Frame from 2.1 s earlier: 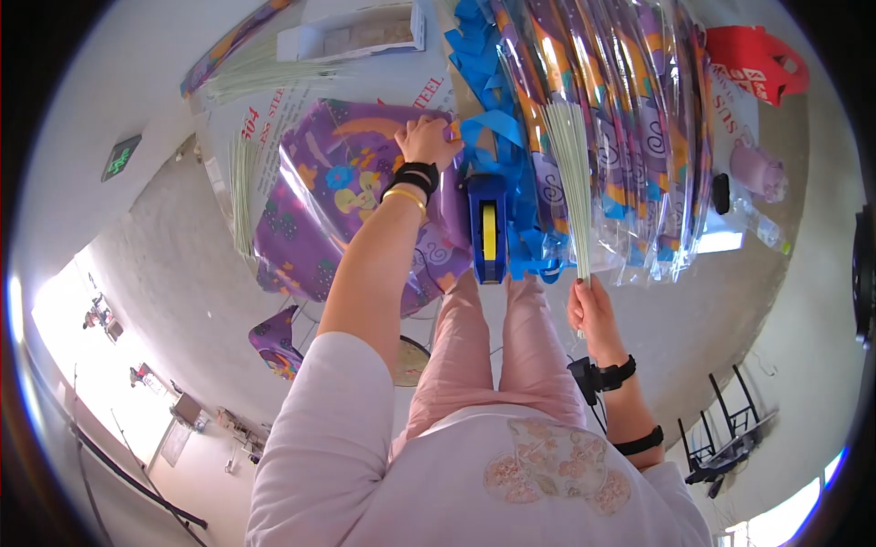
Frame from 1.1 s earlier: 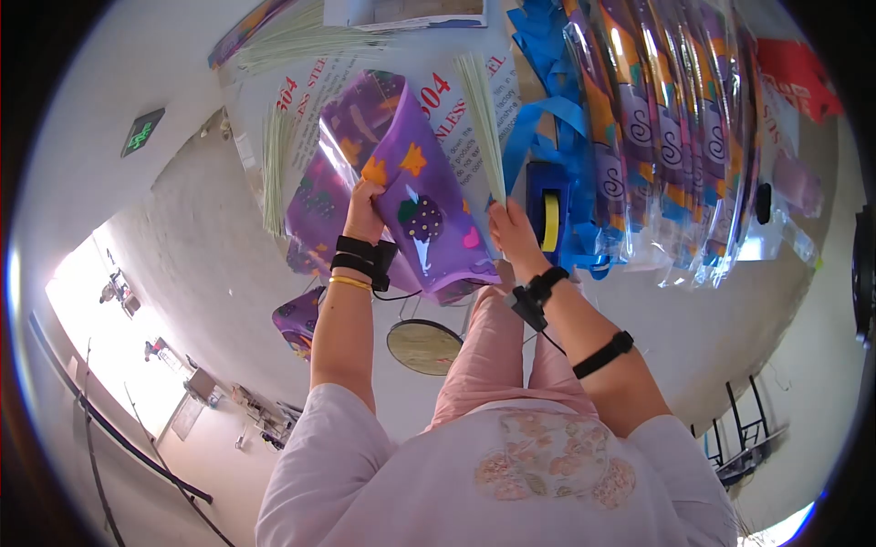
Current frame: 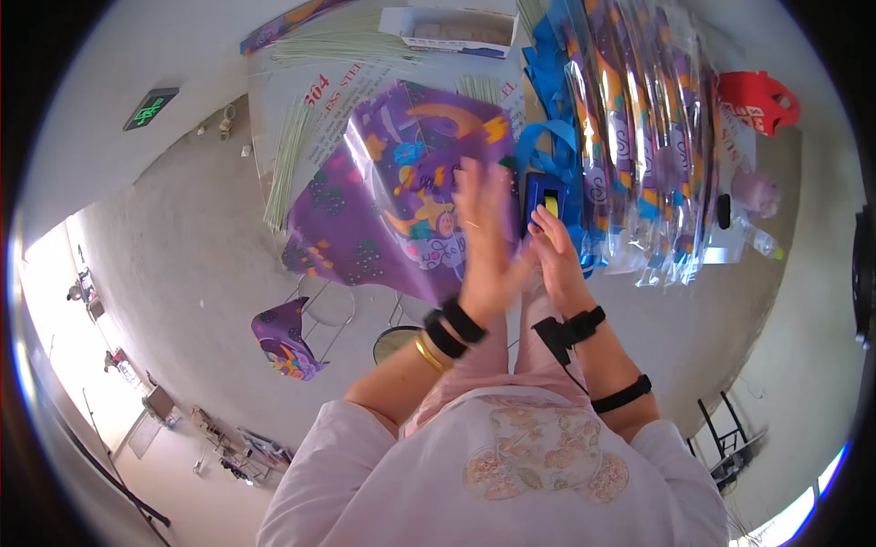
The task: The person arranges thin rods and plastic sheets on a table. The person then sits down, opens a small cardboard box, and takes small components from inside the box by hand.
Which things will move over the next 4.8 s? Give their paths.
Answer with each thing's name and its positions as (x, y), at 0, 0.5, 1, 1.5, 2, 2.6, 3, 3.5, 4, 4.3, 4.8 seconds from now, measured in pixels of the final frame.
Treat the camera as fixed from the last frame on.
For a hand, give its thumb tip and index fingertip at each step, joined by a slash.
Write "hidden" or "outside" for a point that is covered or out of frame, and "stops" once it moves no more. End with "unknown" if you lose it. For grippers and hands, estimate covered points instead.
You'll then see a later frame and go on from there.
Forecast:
left hand: (534, 235)/(498, 171) (616, 310)/(638, 300) (622, 494)/(650, 489) outside/(486, 546) (311, 546)/outside (108, 388)/(120, 397) (99, 447)/(130, 460) (112, 438)/(132, 437) (365, 443)/(345, 459) (293, 282)/(310, 280) (318, 375)/(318, 359)
right hand: (541, 230)/(540, 209) (719, 390)/(721, 364) (641, 436)/(622, 426) (663, 517)/(645, 520) outside (217, 455)/(212, 416) (245, 490)/(243, 463) (292, 435)/(277, 400) (352, 444)/(289, 365) (373, 397)/(366, 361) (493, 377)/(503, 369)

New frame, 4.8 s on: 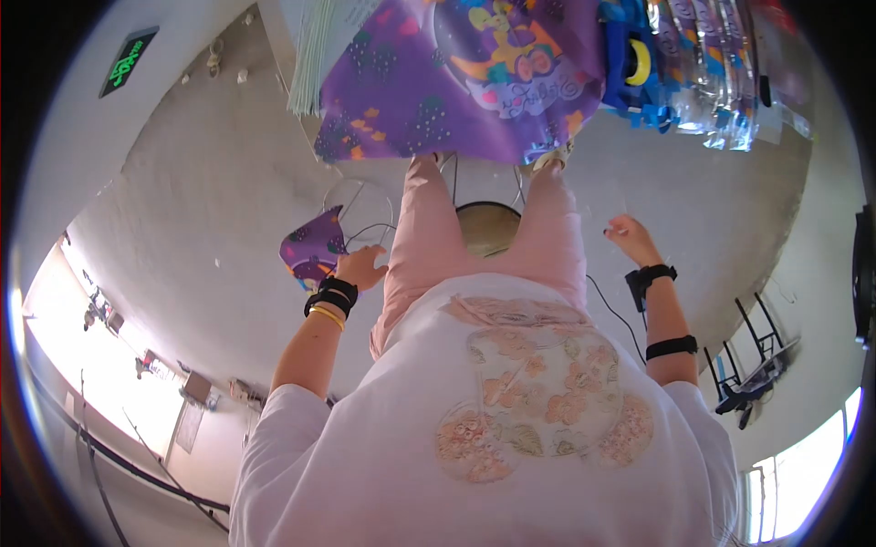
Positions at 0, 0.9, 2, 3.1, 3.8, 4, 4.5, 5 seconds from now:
left hand: (385, 270)/(380, 251) (414, 319)/(420, 322) (342, 257)/(347, 253) (456, 251)/(456, 249) (436, 227)/(438, 209) (380, 233)/(375, 212) (366, 261)/(358, 259) (379, 256)/(374, 255)
right hand: (606, 233)/(613, 225) (573, 286)/(572, 296) (623, 195)/(626, 195) (508, 246)/(509, 244) (519, 210)/(513, 200) (590, 199)/(592, 188) (628, 248)/(631, 244) (597, 222)/(602, 222)

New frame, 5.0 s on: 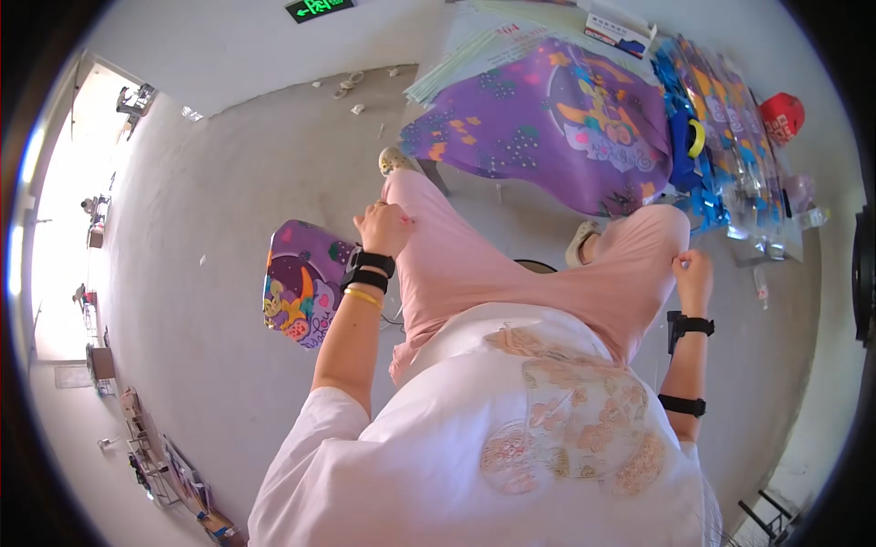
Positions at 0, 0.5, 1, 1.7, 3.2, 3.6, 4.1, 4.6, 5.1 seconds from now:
purple cartoon-printed plastic sheets: (547, 123) (547, 123) (547, 123) (547, 123) (547, 123) (547, 123) (547, 123) (578, 114) (557, 120)
left hand: (409, 225)/(402, 222) (427, 229)/(424, 226) (412, 276)/(415, 274) (435, 237)/(437, 223) (677, 251)/(702, 210) (630, 154)/(619, 162) (577, 101)/(629, 127) (478, 142)/(474, 146) (474, 148)/(467, 163)
right hand: (677, 259)/(683, 260) (678, 260)/(683, 263) (676, 264)/(680, 263) (662, 291)/(667, 287) (653, 163)/(620, 142) (708, 182)/(671, 187) (594, 185)/(610, 141) (669, 192)/(667, 186) (644, 191)/(638, 200)

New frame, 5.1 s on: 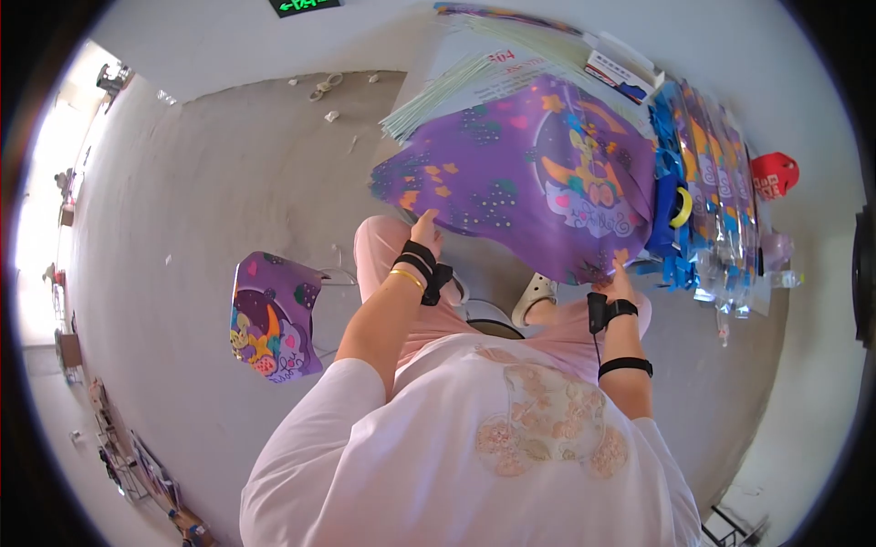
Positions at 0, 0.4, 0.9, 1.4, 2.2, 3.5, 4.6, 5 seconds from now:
left hand: (437, 206)/(429, 215) (434, 192)/(433, 193) (429, 196)/(426, 191) (410, 196)/(399, 201) (384, 189)/(373, 185) (251, 150)/(252, 142) (300, 152)/(301, 141) (275, 171)/(280, 161)
right hand: (612, 256)/(604, 263) (617, 251)/(615, 247) (617, 255)/(624, 242) (631, 246)/(641, 246) (624, 228)/(619, 225) (336, 221)/(336, 190) (355, 270)/(339, 236) (413, 282)/(399, 260)

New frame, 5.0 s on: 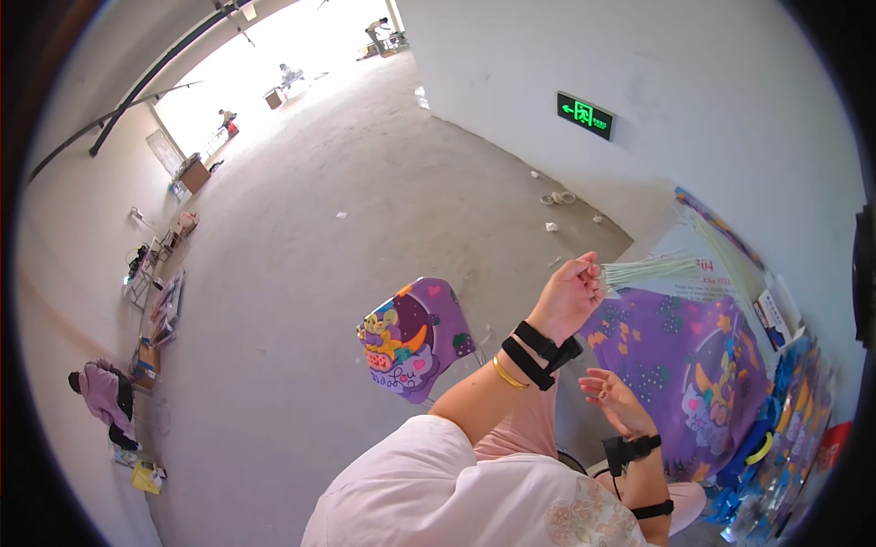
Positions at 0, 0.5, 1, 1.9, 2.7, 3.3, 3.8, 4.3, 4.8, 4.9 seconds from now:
left hand: (587, 261)/(592, 257) (580, 277)/(585, 272) (575, 281)/(580, 277) (574, 291)/(577, 286) (582, 294)/(585, 289) unknown
right hand: (603, 392)/(592, 373) (651, 411)/(640, 401) (664, 419)/(656, 411) (662, 422)/(655, 417) unknown

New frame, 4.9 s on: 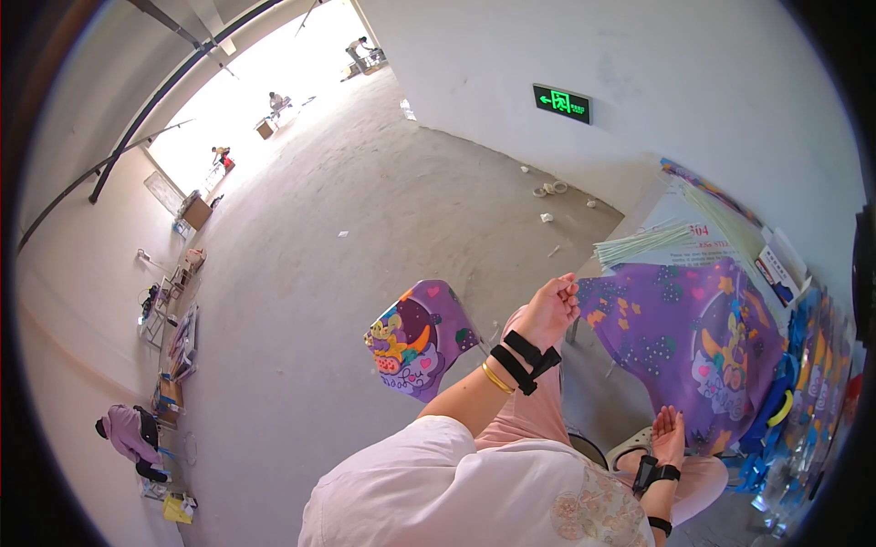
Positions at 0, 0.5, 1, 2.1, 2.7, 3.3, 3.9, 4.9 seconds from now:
single thin pale rod: hidden hidden hidden hidden (656, 236) (656, 251) (691, 324) (622, 256)
left hand: (568, 282)/(572, 277) (569, 282)/(574, 279) (567, 259)/(570, 256) (610, 261)/(609, 262) (614, 263)/(612, 261) (606, 291)/(612, 289) (620, 376)/(628, 373) (602, 300)/(607, 301)
right hand: (682, 412)/(672, 407) (682, 414)/(671, 409) (680, 414)/(671, 408) (673, 352)/(666, 351) (667, 364)/(660, 363) (667, 344)/(659, 343) (670, 342)/(665, 342) (768, 257)/(773, 254)

